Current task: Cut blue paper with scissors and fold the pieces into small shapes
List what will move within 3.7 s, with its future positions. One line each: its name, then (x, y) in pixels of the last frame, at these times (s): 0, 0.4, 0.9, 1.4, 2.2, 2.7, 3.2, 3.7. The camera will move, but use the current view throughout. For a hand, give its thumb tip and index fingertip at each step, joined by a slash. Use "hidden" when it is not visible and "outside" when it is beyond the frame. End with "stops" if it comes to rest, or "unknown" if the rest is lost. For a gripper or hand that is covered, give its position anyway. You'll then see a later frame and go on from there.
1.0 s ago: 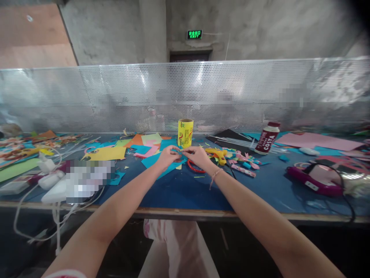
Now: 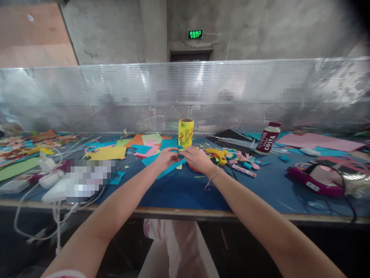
left hand: (180, 155)/(178, 150) (179, 152)/(177, 147) (180, 149)/(177, 145) (182, 151)/(177, 148) (183, 152)/(178, 148) (184, 151)/(181, 157) stops
right hand: (184, 156)/(178, 155) (185, 157)/(177, 155) (182, 150)/(180, 149) (181, 151)/(181, 152) (182, 150)/(185, 155) (181, 152)/(186, 158) stops

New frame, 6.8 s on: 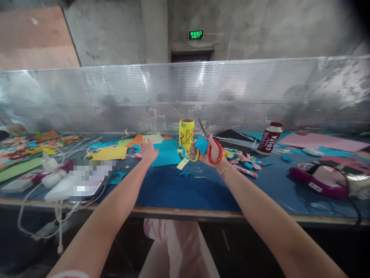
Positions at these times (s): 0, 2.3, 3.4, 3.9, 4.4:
blue paper sheet: (166, 154) hidden (165, 141) stops
scissors with red and yellow handles: (206, 144) (204, 149) (197, 155) (196, 154) (193, 153)
small blue paper square: (202, 144) (198, 156) hidden hidden hidden
right hand: (210, 135)/(193, 145) (197, 151)/(204, 149) (188, 156)/(192, 157) (187, 156)/(193, 158) (186, 156)/(195, 161)

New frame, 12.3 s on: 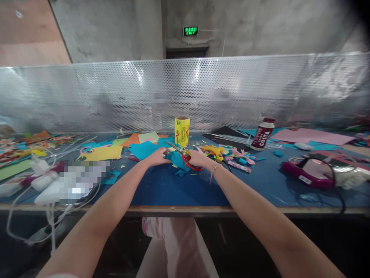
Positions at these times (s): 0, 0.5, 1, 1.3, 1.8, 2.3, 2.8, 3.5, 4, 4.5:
scissors with red and yellow handles: (184, 158) (189, 153) (194, 148) (187, 153) (186, 152) (185, 151) (185, 150) stops
blue paper strip: (177, 161) (172, 147) (163, 132) (161, 127) (169, 132) (169, 132) (169, 133) (169, 132) (171, 135) (171, 136)
left hand: (172, 162)/(172, 152) (169, 147)/(166, 144) (157, 137)/(154, 137) (155, 135)/(151, 135) (162, 137)/(158, 136) (162, 137)/(158, 136) (162, 137)/(158, 135) (162, 137)/(158, 136) (164, 138)/(161, 137) (166, 139)/(164, 137)

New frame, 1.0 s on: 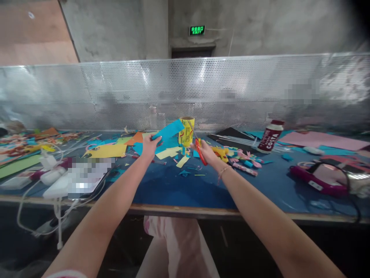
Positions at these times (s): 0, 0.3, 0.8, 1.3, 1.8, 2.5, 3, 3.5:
scissors with red and yellow handles: (199, 149) (192, 154) (191, 152) (190, 151) (190, 150) stops
blue paper strip: (168, 132) (166, 127) (174, 132) (174, 132) (173, 133) (174, 132) (176, 135) (176, 136)
left hand: (162, 136)/(158, 137) (160, 134)/(156, 134) (167, 137)/(162, 136) (167, 137)/(162, 135) (166, 137)/(163, 135) (167, 137)/(163, 135) (168, 138)/(166, 136) (171, 139)/(169, 137)
right hand: (190, 145)/(195, 145) (183, 152)/(188, 154) (182, 149)/(187, 154) (182, 150)/(187, 155) (183, 149)/(189, 155) (182, 148)/(188, 155) (184, 146)/(189, 155) (184, 145)/(188, 155)

